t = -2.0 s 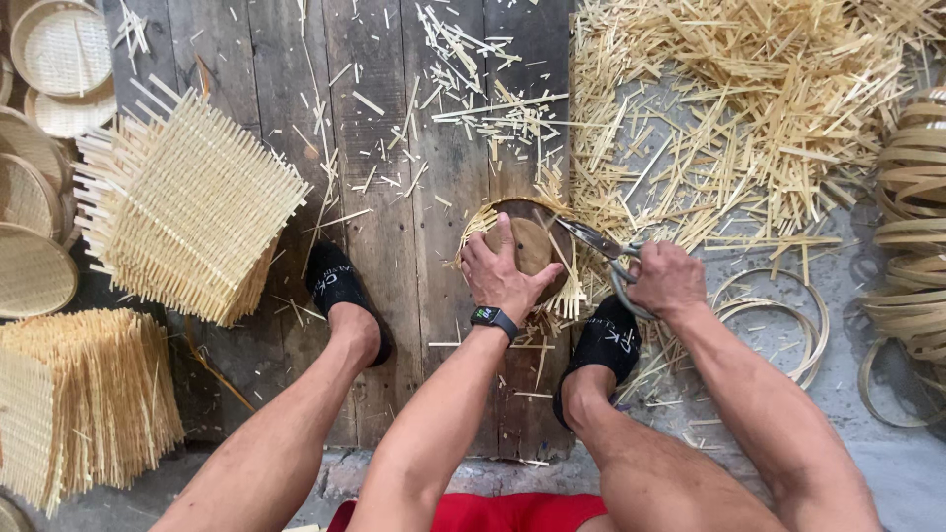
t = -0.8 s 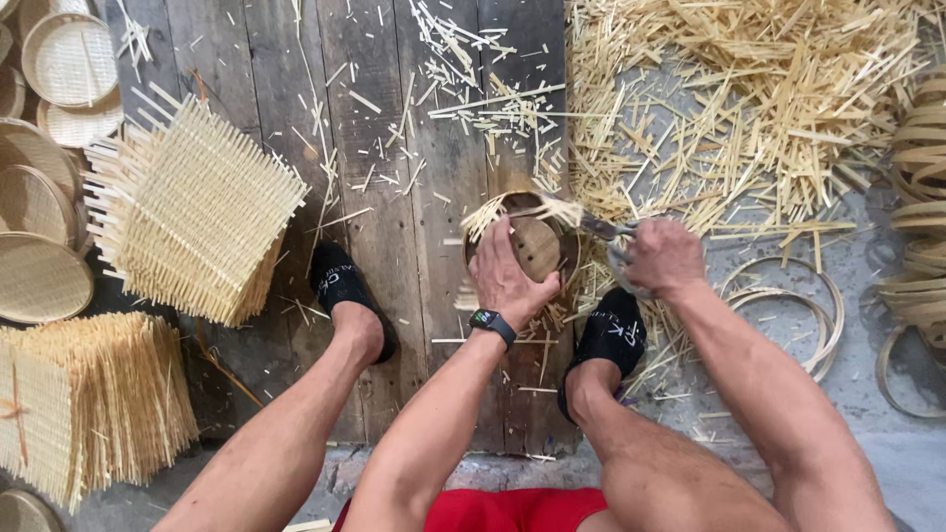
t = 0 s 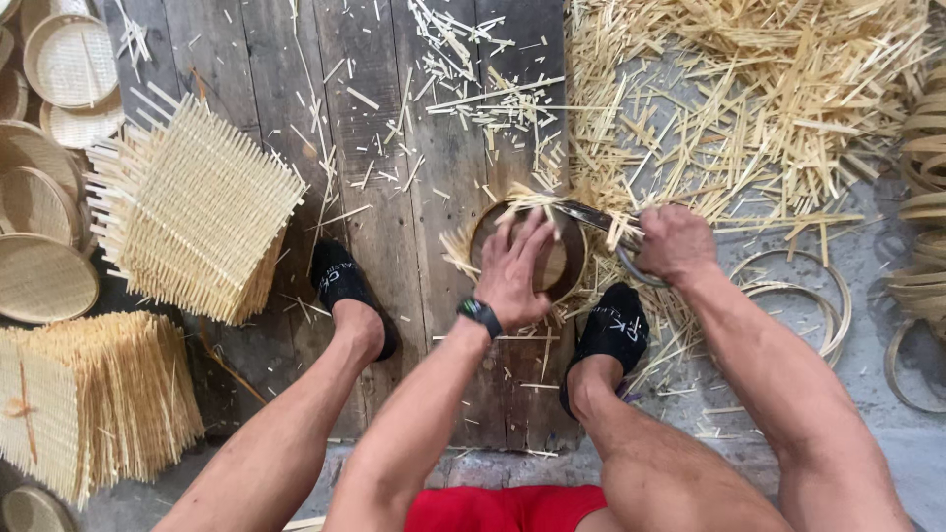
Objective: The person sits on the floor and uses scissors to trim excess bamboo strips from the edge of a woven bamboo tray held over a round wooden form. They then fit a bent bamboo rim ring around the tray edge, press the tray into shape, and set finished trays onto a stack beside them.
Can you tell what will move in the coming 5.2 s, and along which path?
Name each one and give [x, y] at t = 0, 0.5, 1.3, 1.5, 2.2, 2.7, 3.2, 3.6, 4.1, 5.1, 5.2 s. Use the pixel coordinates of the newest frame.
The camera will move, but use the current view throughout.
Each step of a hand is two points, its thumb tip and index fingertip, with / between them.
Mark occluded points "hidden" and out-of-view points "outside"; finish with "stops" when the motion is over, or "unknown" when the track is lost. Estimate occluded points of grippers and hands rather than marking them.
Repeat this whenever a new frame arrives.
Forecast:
large metal scissors: [613, 226] [619, 227] [611, 225] [609, 224] [629, 233] [682, 298] [724, 172] [707, 182] stops
round woven bamboo tray: [526, 251] [528, 247] [529, 250] [533, 249] [529, 252] [516, 248] [521, 248] [546, 264] [538, 266] [524, 261] [515, 258]
left hand: [546, 295]/[539, 220] [542, 291]/[517, 212] [554, 287]/[526, 212] [559, 285]/[547, 216] [528, 299]/[561, 240] [552, 277]/[585, 224] [513, 195]/[496, 177] [546, 210]/[538, 204] [488, 244]/[484, 242] [494, 282]/[495, 268] [492, 270]/[489, 245]
right hand: [644, 240]/[653, 225] [633, 232]/[660, 228] [642, 232]/[657, 230] [627, 242]/[659, 224] [641, 247]/[667, 249] [679, 319]/[694, 309] [703, 203]/[735, 214] [584, 255]/[587, 255] [584, 272]/[584, 272] [572, 275]/[587, 264] [552, 281]/[585, 233]

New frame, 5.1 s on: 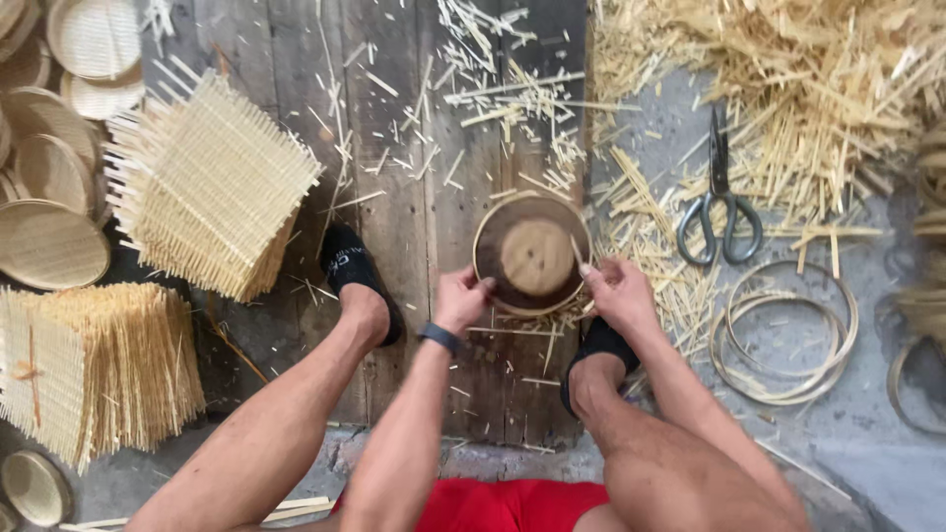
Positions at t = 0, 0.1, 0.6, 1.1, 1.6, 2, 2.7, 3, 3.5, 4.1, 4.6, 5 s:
round wooden form: [532, 254] [543, 261] [576, 267] [600, 261] [521, 234] [516, 224] hidden hidden hidden hidden hidden hidden
round woven bamboo tray: [532, 254] [526, 250] [519, 256] outside hidden hidden hidden hidden hidden outside stops
woven bamboo mat: [222, 177] [222, 177] [222, 177] [222, 177] [222, 177] [197, 166] [510, 232] [518, 233] [511, 241] stops
bamboo rim ring: [792, 318] [792, 318] [792, 318] [792, 318] [792, 318] [792, 318] [792, 318] [792, 318] [792, 318] [792, 318] [779, 339] [622, 375]
left hand: [500, 276]/[502, 262] [499, 261]/[499, 237] [476, 228]/[482, 238] [412, 158]/[419, 159] [463, 219]/[449, 201] [260, 175]/[257, 170] [480, 263]/[459, 238] [463, 240]/[455, 234] [449, 251]/[442, 236] [462, 232]/[457, 223] [580, 322]/[582, 289] [549, 332]/[583, 319]
right hand: [578, 272]/[594, 263] [559, 276]/[594, 230] [601, 273]/[591, 234] [626, 272]/[602, 236] [566, 247]/[558, 240] [580, 254]/[574, 257] [569, 240]/[579, 233] [574, 241]/[586, 236] [623, 253]/[633, 244] [783, 332]/[790, 328] [803, 352]/[801, 346] [764, 441]/[774, 408]

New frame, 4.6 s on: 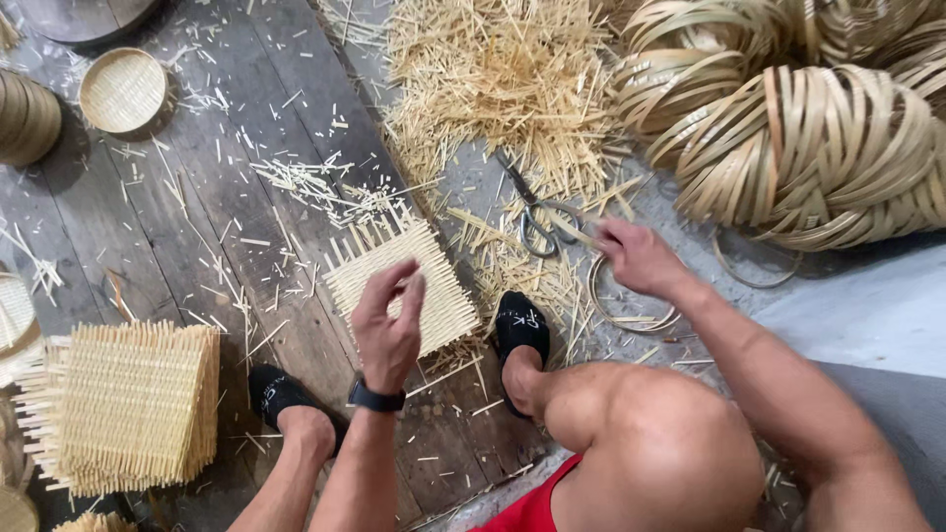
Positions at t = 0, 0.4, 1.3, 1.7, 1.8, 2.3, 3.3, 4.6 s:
bamboo rim ring: [599, 251] [450, 288] [445, 328] [380, 286] [385, 294] [376, 299] [404, 295] [405, 296]
left hand: [418, 277]/[410, 257] [383, 279]/[407, 266] [317, 267]/[359, 300] [269, 270]/[291, 284] [283, 268]/[302, 287] [284, 284]/[298, 286] [359, 319]/[349, 317] [361, 321]/[351, 319]
right hand: [604, 246]/[604, 244] [493, 251]/[483, 229] [357, 299]/[354, 280] [403, 202]/[403, 234] [400, 210]/[414, 240] [411, 245]/[409, 253] [437, 267]/[440, 260] [420, 273]/[425, 255]

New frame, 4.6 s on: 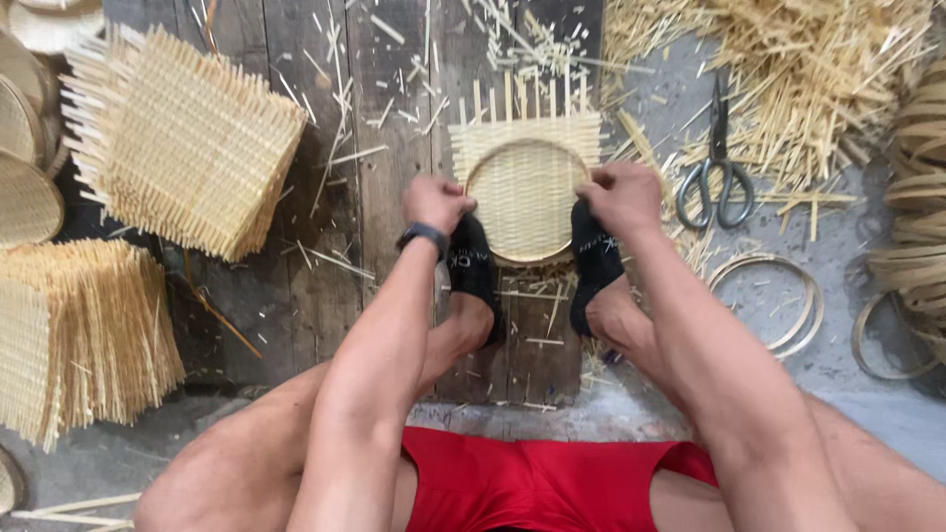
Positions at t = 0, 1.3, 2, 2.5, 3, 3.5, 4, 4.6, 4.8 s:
large metal scissors: [717, 154] [717, 154] [721, 153] [708, 180] [662, 184] [656, 219] [639, 208] [642, 196] [654, 200]
round wooden form: hidden hidden [546, 223] [535, 197] [541, 198] [545, 192] [556, 200] [553, 206] [568, 194]
woven bamboo mat: [526, 189] [530, 186] [553, 220] [541, 195] [543, 199] [547, 192] [558, 199] [557, 206] [571, 194]
bamboo rim ring: [528, 201] [531, 189] [545, 226] [535, 200] [541, 199] [545, 194] [556, 200] [554, 206] [568, 194]
left hand: [470, 204]/[459, 194] [525, 120]/[524, 121] [530, 293]/[549, 266] [572, 221]/[544, 156] [546, 245]/[551, 172] [573, 224]/[535, 159] [546, 167]/[505, 143] [541, 163]/[528, 152] [571, 160]/[530, 123]
right hand: [570, 192]/[585, 173] [570, 115]/[559, 121] [708, 208]/[723, 193] [690, 215]/[701, 202] [627, 214]/[632, 215] [638, 236]/[666, 238] [658, 221]/[679, 215] [676, 201]/[684, 200] [676, 206]/[697, 199]

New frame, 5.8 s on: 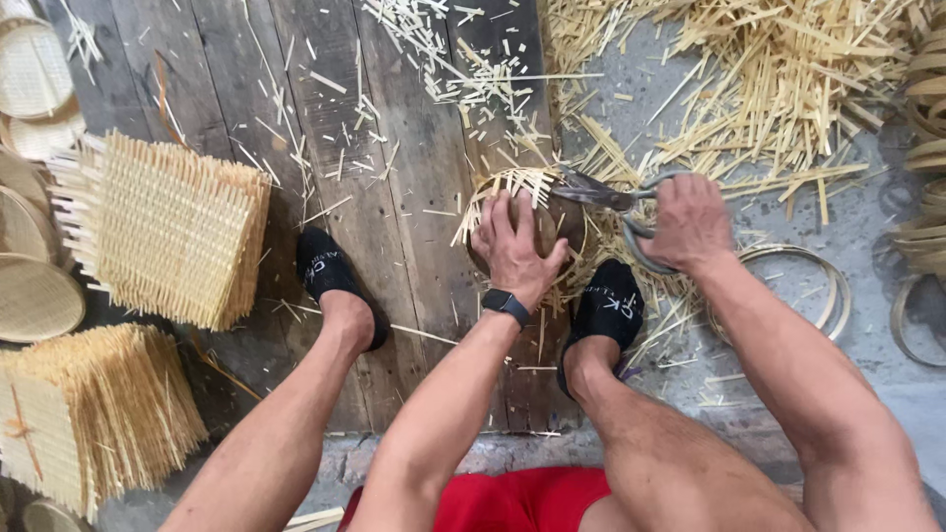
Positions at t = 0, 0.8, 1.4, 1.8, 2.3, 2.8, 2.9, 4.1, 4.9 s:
large metal scissors: [621, 202] [616, 207] [585, 202] [588, 210] [597, 216] [615, 218] [625, 220] [700, 218] [690, 159]
round wooden form: [528, 229] [523, 236] [523, 240] [519, 246] [513, 240] [512, 239] [512, 240] [505, 240] [515, 242]
woven bamboo mat: [525, 229] [520, 236] [519, 240] [518, 246] [513, 240] [512, 239] [512, 240] [505, 240] [515, 242]
bamboo rim ring: [528, 229] [523, 236] [522, 240] [519, 246] [513, 240] [512, 239] [512, 240] [505, 240] [515, 242]
left hand: [567, 251]/[530, 190] [562, 260]/[505, 201] [543, 279]/[539, 205] [526, 291]/[553, 222] [543, 273]/[521, 200] [535, 285]/[542, 221] [532, 288]/[545, 225] [535, 261]/[499, 204] [500, 178]/[494, 179]
right hand: [631, 222]/[668, 204] [635, 217]/[665, 199] [622, 222]/[646, 196] [624, 227]/[641, 199] [626, 220]/[643, 200] [621, 220]/[649, 206] [625, 219]/[652, 200] [677, 235]/[702, 242] [643, 209]/[669, 196]

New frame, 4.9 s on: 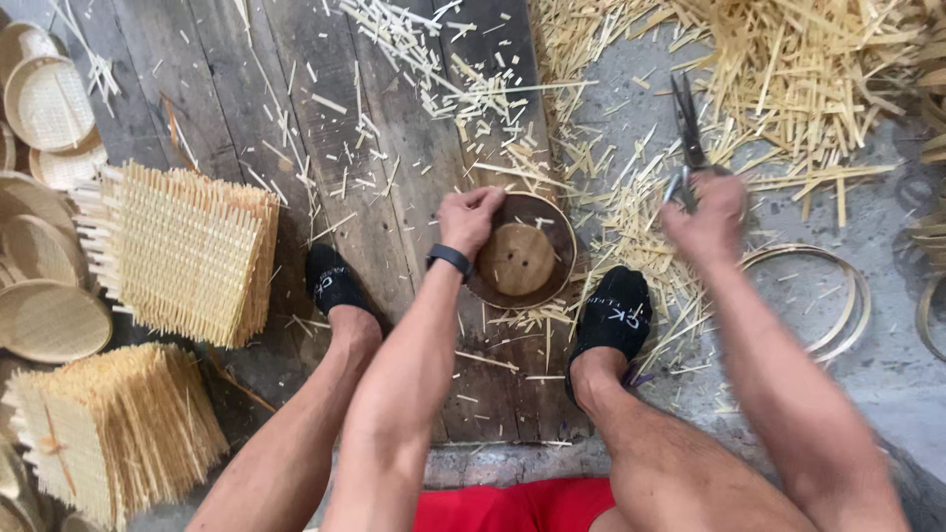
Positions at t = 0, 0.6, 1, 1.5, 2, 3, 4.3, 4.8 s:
round wooden form: [517, 251] [531, 257] [530, 256] [520, 242] [506, 261] [597, 249] [490, 224] [490, 224]
woven bamboo mat: [517, 251] [530, 258] [530, 257] [520, 244] [490, 261] [352, 79] hidden hidden
bamboo rim ring: [517, 251] [530, 258] [530, 257] [520, 244] [490, 261] [352, 79] hidden hidden
woven bamboo mat: [186, 253] [186, 253] [186, 253] [186, 253] [186, 253] [186, 253] [201, 198] [199, 199]
left hand: [500, 189]/[494, 189] [521, 189]/[515, 185] [477, 250]/[476, 243] [478, 272]/[486, 267] [464, 259]/[466, 251] [362, 187]/[365, 177] [283, 247]/[234, 212] [267, 256]/[223, 217]
right hand: [645, 213]/[672, 199] [579, 231]/[586, 231] [582, 250]/[581, 252] [569, 265]/[566, 271] [544, 270]/[573, 218] [650, 252]/[616, 229] [560, 254]/[553, 255] [556, 258]/[550, 255]

